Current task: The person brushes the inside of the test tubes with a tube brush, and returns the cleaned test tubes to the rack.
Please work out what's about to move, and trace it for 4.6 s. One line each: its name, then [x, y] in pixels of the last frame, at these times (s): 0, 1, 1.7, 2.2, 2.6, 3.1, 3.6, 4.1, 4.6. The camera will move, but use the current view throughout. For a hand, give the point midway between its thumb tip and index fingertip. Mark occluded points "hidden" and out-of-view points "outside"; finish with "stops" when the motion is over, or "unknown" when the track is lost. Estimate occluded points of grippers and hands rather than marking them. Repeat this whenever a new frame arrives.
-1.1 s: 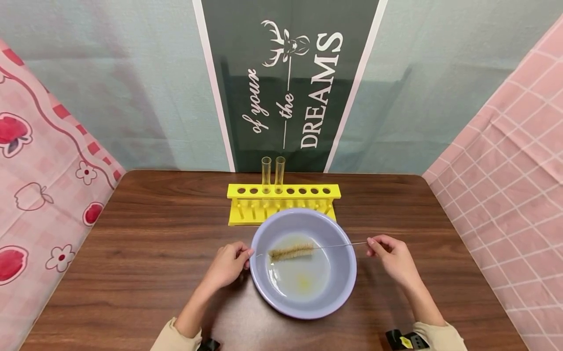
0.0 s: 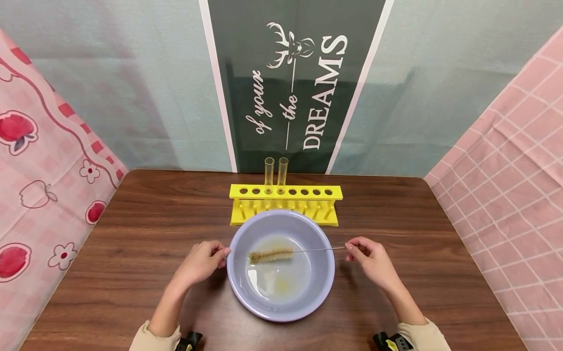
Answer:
clear glass test tube: [269, 180] [269, 180] [269, 180] [269, 181] [269, 180] [266, 174] [255, 172] [235, 187] [213, 207]
left hand: [229, 257] [256, 187] [273, 176] [276, 183] [275, 184] [274, 177] [262, 175] [241, 189] [219, 208]

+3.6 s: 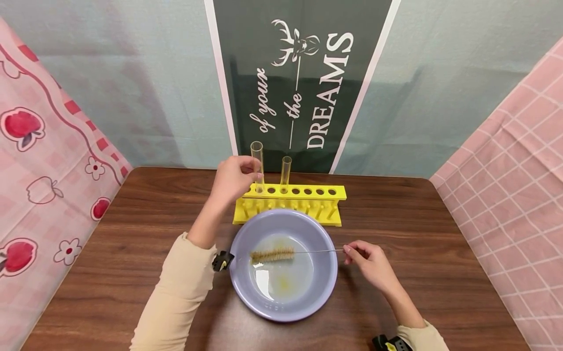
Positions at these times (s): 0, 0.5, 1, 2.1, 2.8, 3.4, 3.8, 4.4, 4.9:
wire-handled tube brush: [298, 253] [298, 253] [298, 253] [304, 253] [323, 230] [320, 234] [320, 235] [320, 237] [313, 238]
clear glass test tube: [259, 171] [238, 186] [216, 205] [209, 240] [214, 236] [217, 237] [218, 238] [220, 237] [225, 237]
left hand: [265, 173] [244, 187] [222, 206] [223, 239] [230, 238] [234, 239] [237, 240] [238, 239] [244, 237]
right hand: [351, 253] [352, 252] [352, 254] [360, 251] [385, 237] [382, 237] [381, 238] [378, 239] [370, 241]

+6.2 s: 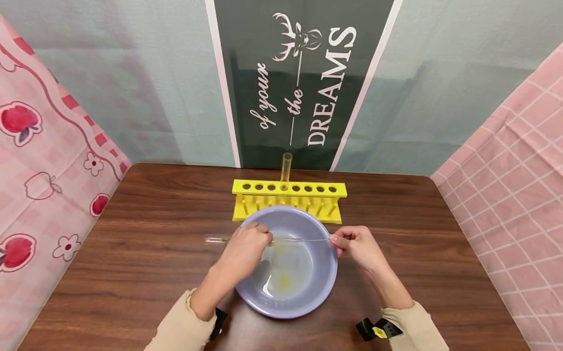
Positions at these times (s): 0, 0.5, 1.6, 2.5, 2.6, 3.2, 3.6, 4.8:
wire-handled tube brush: [280, 240] [266, 239] [275, 238] stops
clear glass test tube: [253, 240] [257, 239] [267, 238] stops
left hand: [271, 243] [271, 240] [252, 242] [252, 239] [252, 238] [249, 234] [248, 235] [251, 241]
right hand: [338, 243] [322, 245] [332, 242] [336, 235] [336, 235] [335, 238] [331, 246] [335, 239]

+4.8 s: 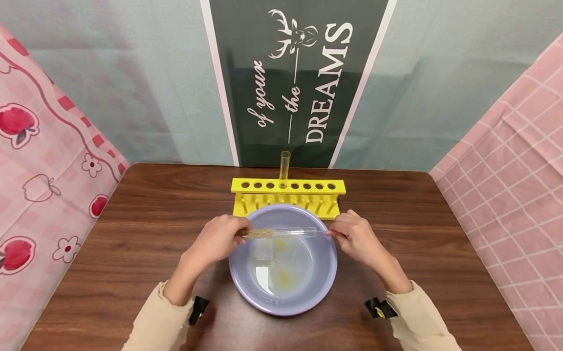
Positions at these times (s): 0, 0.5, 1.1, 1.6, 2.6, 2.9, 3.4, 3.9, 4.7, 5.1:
clear glass test tube: [268, 233] [268, 233] [268, 235] [267, 236] [268, 236] [269, 234] [268, 234] [265, 234] [259, 234] [257, 235]
left hand: [251, 239] [248, 236] [247, 239] [250, 242] [248, 240] [249, 239] [248, 237] [244, 237] [240, 239] [236, 239]

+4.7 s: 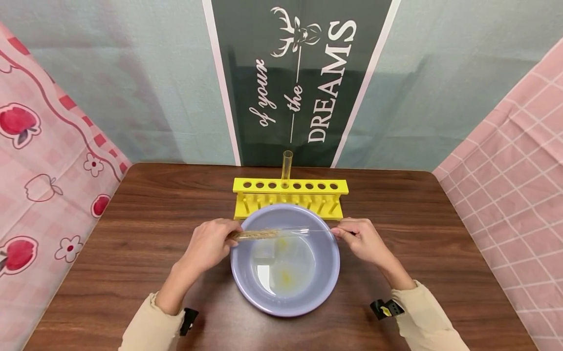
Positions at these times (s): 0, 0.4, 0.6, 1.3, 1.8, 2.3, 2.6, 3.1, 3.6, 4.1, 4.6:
wire-handled tube brush: [283, 233] [284, 234] [286, 235] [291, 232] [298, 230] [300, 232] [301, 235] [306, 234] [308, 234] [312, 236] [314, 237]
clear glass test tube: [261, 234] [259, 235] [258, 235] [255, 234] [253, 234] [253, 236] [251, 236] [250, 236] [248, 239] [245, 242] [241, 242]
left hand: [241, 239] [238, 240] [236, 240] [233, 238] [233, 241] [231, 242] [229, 241] [227, 241] [225, 244] [224, 249] [221, 249]
right hand: [341, 238] [346, 239] [348, 239] [355, 237] [360, 235] [362, 238] [366, 239] [370, 239] [368, 240] [373, 241] [377, 243]

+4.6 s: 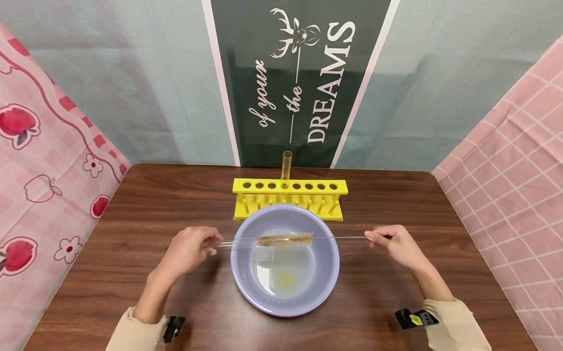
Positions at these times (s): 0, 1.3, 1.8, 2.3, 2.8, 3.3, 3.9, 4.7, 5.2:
wire-handled tube brush: [314, 237] [319, 238] [324, 237] [334, 240] [337, 238] [335, 238] stops
clear glass test tube: [241, 243] [235, 244] stops
left hand: [221, 249] [214, 251] [212, 251] [205, 250] [208, 250] [209, 251] stops
right hand: [377, 243] [383, 241] [389, 243] [402, 245] stops

